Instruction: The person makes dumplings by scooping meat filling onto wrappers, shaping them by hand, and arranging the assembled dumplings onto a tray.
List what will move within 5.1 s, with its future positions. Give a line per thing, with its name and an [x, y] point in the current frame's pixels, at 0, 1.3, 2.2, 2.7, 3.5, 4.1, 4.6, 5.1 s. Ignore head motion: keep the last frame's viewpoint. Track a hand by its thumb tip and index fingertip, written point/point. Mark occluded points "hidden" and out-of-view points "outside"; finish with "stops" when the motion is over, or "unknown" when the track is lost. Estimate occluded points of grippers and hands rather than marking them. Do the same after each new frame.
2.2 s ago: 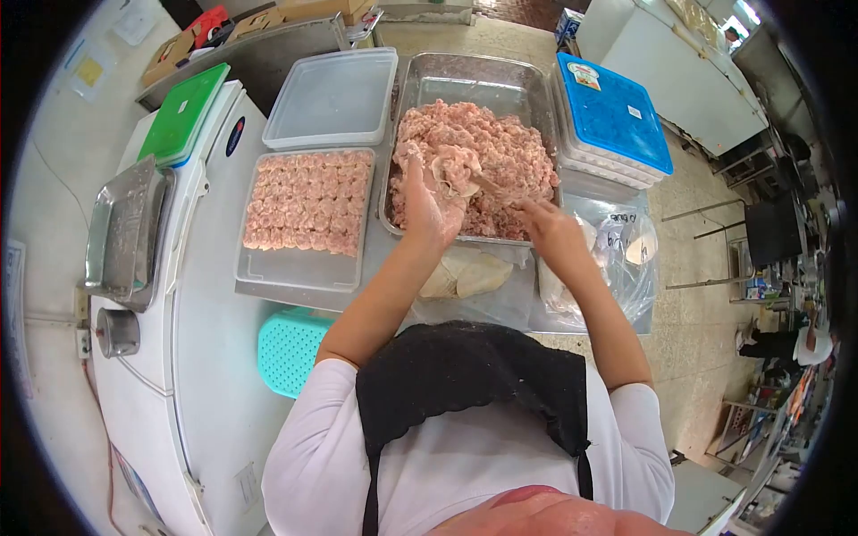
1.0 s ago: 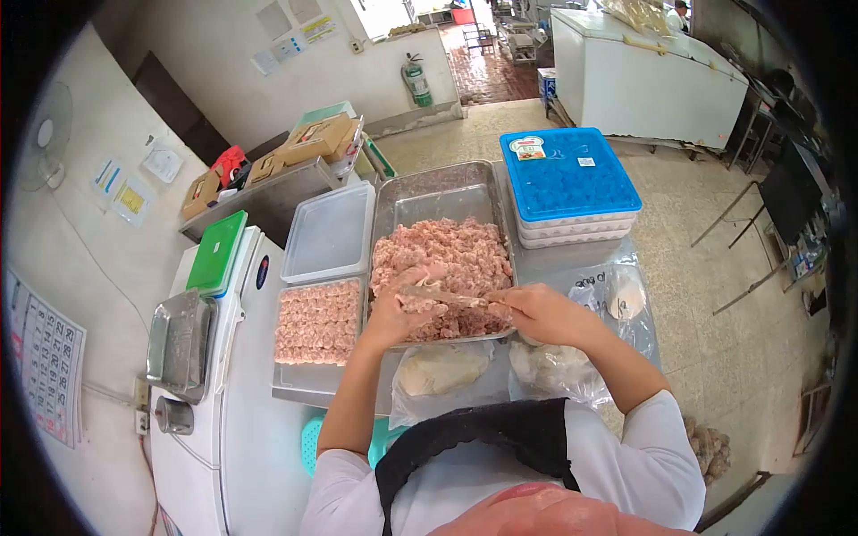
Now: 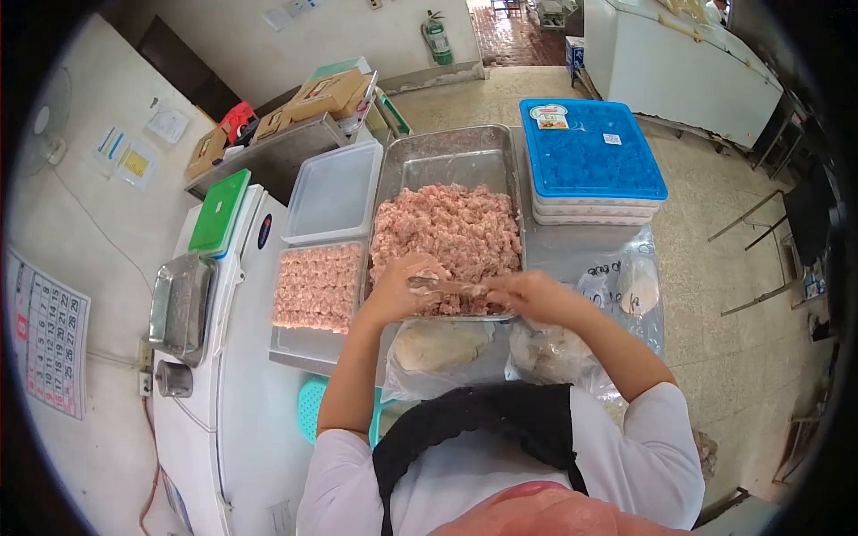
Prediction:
metal spreading knife: [453, 287] [340, 340] [437, 359] [439, 339] [427, 347] [500, 335] [463, 291] [476, 294]
dumpling wrapper with meat filling: [424, 283] [326, 322] [340, 342] [342, 339] stops
left hand: [441, 301]/[442, 276] [339, 339]/[333, 318] [344, 345]/[329, 314] [341, 341]/[324, 309] [325, 344]/[323, 341] [400, 298]/[405, 286] [456, 359]/[455, 347] [401, 331]/[406, 322]
right hand: [495, 300]/[486, 286] [377, 362]/[384, 345] [444, 393]/[447, 382] [452, 367]/[455, 358] [437, 376]/[444, 367] [515, 372]/[517, 359] [484, 292]/[498, 293] [500, 290]/[512, 288]

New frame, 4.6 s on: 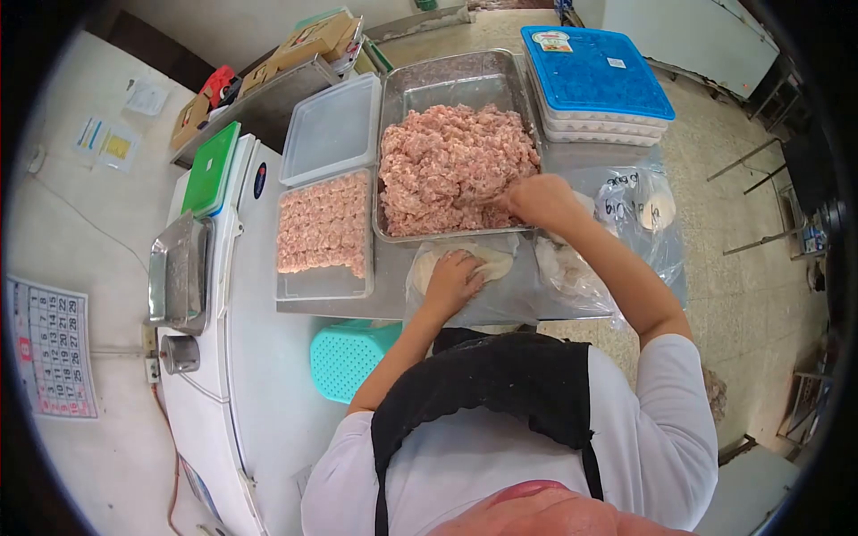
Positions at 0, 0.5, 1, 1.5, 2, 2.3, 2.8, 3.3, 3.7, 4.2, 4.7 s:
metal spreading knife: [485, 201] [500, 204] [504, 214] [491, 167] [449, 178] [443, 179] [477, 185] [497, 174] [473, 201] [388, 233] [434, 254]
dumpling wrapper with meat filling: hidden [434, 252] [442, 252] [400, 168] [411, 158] [418, 164] [443, 184] [428, 184] [436, 209] [358, 235] [339, 283]
left hand: [483, 276]/[481, 263] [423, 248]/[427, 239] [445, 255]/[450, 242] [380, 160]/[397, 151] [367, 154]/[407, 136] [372, 148]/[407, 134] [468, 200]/[468, 167] [455, 193]/[441, 182] [460, 224]/[451, 200] [381, 248]/[369, 220] [339, 293]/[335, 265]
right hand: [509, 200]/[522, 202] [525, 198]/[535, 196] [516, 214]/[533, 217] [502, 175]/[500, 182] [493, 197]/[486, 178] [498, 198]/[493, 184] [517, 194]/[511, 186] [534, 178]/[529, 166] [517, 206]/[510, 193] [434, 249]/[438, 229] [447, 280]/[450, 273]

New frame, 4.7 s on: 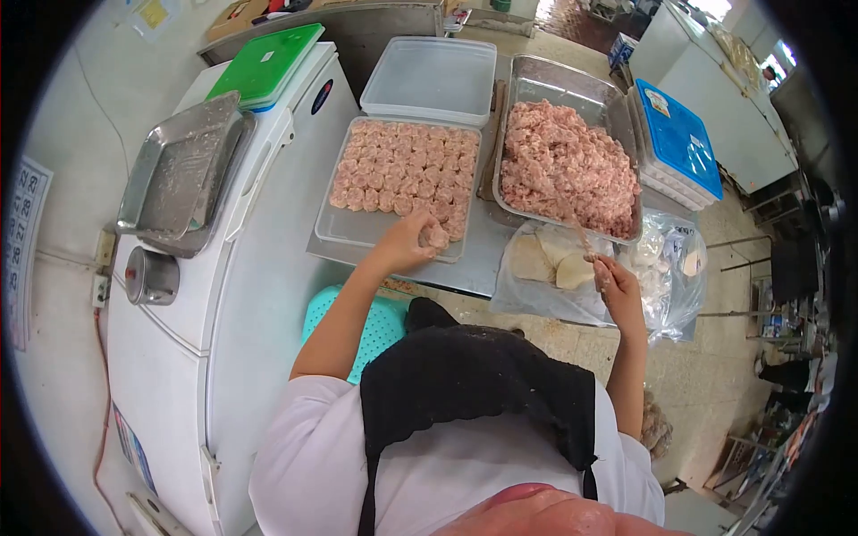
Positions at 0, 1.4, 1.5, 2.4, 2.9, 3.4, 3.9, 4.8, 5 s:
metal spreading knife: [583, 239] [625, 217] [624, 233] [614, 201] [600, 194] [602, 171] [623, 169] [619, 187] [643, 185]
dumpling wrapper with meat filling: [434, 237] [450, 248] stops
dumpling wrapper with meat filling: hidden hidden hidden [556, 253] [556, 215] [554, 154] [580, 150] [575, 183] [602, 185]
left hand: [433, 248]/[435, 216] [575, 266]/[579, 249] [584, 277]/[589, 262] [558, 240]/[562, 238] [554, 202]/[560, 199] [520, 124]/[554, 127] [570, 129]/[583, 129] [596, 201]/[576, 173] [621, 200]/[616, 163]
right hand: [597, 266]/[589, 260] [638, 225]/[645, 231] [634, 238]/[640, 243] [624, 203]/[625, 203] [611, 202]/[606, 202] [628, 203]/[629, 193] [647, 200]/[641, 185] [640, 205]/[637, 194] [668, 205]/[659, 198]

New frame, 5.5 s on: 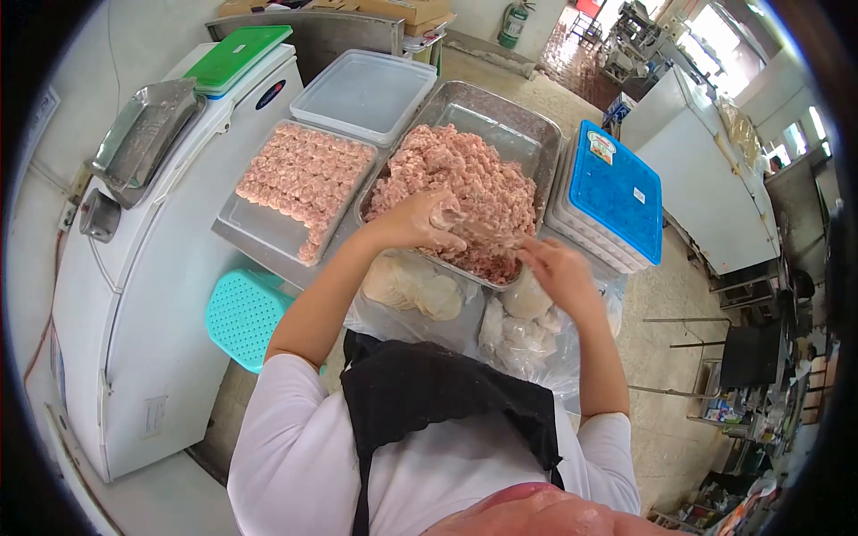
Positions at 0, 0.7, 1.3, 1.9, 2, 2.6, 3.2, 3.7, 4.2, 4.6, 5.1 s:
metal spreading knife: [488, 234] [454, 245] [412, 273] [454, 244] [487, 260] [505, 265] [473, 241] [486, 243] [490, 239] [482, 219] [471, 219]
dumpling wrapper with meat filling: [445, 217] [288, 201] [306, 228] stops
dumpling wrapper with meat filling: hidden hidden hidden hidden hidden hidden [414, 280] [406, 280] [408, 248] [431, 203] [439, 184]
left hand: [457, 243]/[455, 215] [290, 222]/[288, 192] [305, 236]/[305, 195] [287, 230]/[302, 196] [292, 227]/[305, 194] [436, 303]/[440, 290] [414, 280]/[416, 275] [411, 277]/[415, 271] [402, 232]/[418, 229] [408, 164]/[444, 180] [408, 133]/[457, 153]
right hand: [524, 257]/[528, 242] [465, 284]/[466, 274] [411, 316]/[413, 306] [466, 291]/[470, 273] [502, 276]/[513, 279] [532, 270]/[535, 277] [493, 245]/[506, 252] [499, 247]/[512, 255] [498, 246]/[496, 250] [479, 229]/[469, 229] [493, 261]/[497, 244]

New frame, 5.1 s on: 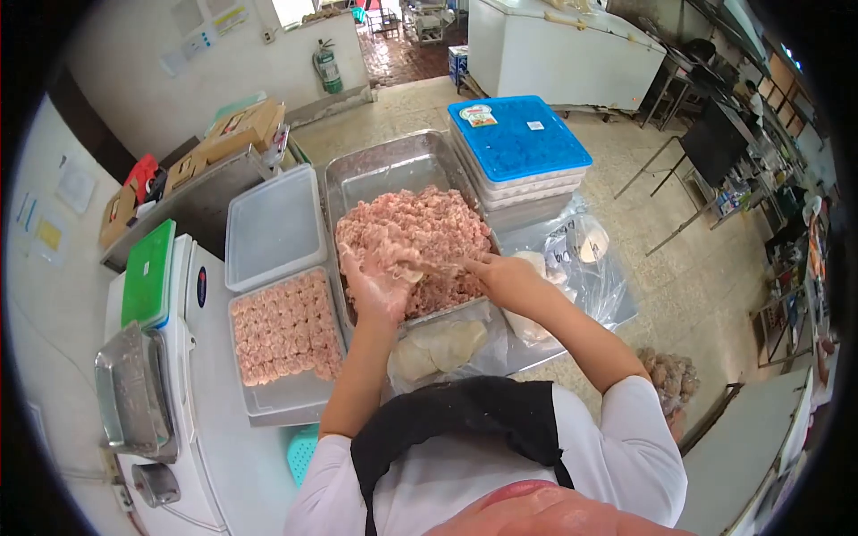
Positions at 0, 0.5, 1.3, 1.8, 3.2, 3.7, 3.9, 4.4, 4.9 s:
metal spreading knife: [440, 267] [454, 240] [456, 243] [456, 248] [373, 328] [379, 334] [433, 332] [415, 312] [482, 274]
dumpling wrapper with meat filling: [397, 264] [406, 249] [408, 259] [421, 261] [332, 337] [270, 373] [291, 384] [311, 370] [312, 370]
left hand: [343, 246]/[388, 229] [429, 258]/[387, 213] [432, 265]/[415, 256] [437, 270]/[426, 257] [357, 352]/[345, 326] [282, 387]/[271, 366] [301, 391]/[284, 366] [318, 379]/[299, 355] [320, 377]/[302, 355]
right hand: [481, 281]/[473, 267] [506, 259]/[491, 245] [489, 246]/[482, 238] [493, 250]/[482, 238] [425, 332]/[419, 309] [408, 356]/[408, 340] [452, 359]/[453, 348] [445, 337]/[445, 332] [502, 273]/[510, 271]

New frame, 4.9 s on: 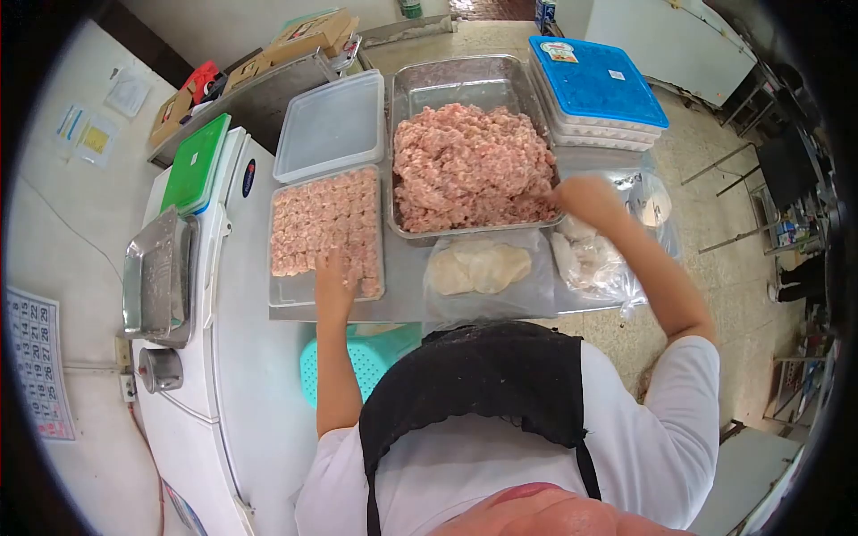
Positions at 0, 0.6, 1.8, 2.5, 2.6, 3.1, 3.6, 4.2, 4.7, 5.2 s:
metal spreading knife: [539, 198] hidden [484, 169] [477, 152] [484, 153] [526, 161] [535, 157] [499, 171] [502, 193] [414, 215]
dumpling wrapper with meat filling: hidden hidden [435, 149] [419, 144] [428, 134] [454, 162] [489, 150] [455, 178] [473, 195] [384, 218]
left hand: [349, 272]/[335, 247] [505, 271]/[503, 264] [377, 142]/[429, 125] [389, 128]/[416, 120] [439, 149]/[421, 114] [468, 177]/[445, 141] [506, 156]/[487, 106] [484, 182]/[461, 167] [498, 215]/[491, 183] [415, 232]/[402, 215]
right hand: [560, 202]/[568, 203] [554, 210]/[557, 210] [504, 185]/[506, 178] [515, 178]/[511, 164] [527, 178]/[524, 163] [561, 176]/[557, 175] [569, 172]/[558, 182] [545, 176]/[540, 168] [553, 199]/[547, 192] [468, 234]/[466, 214]

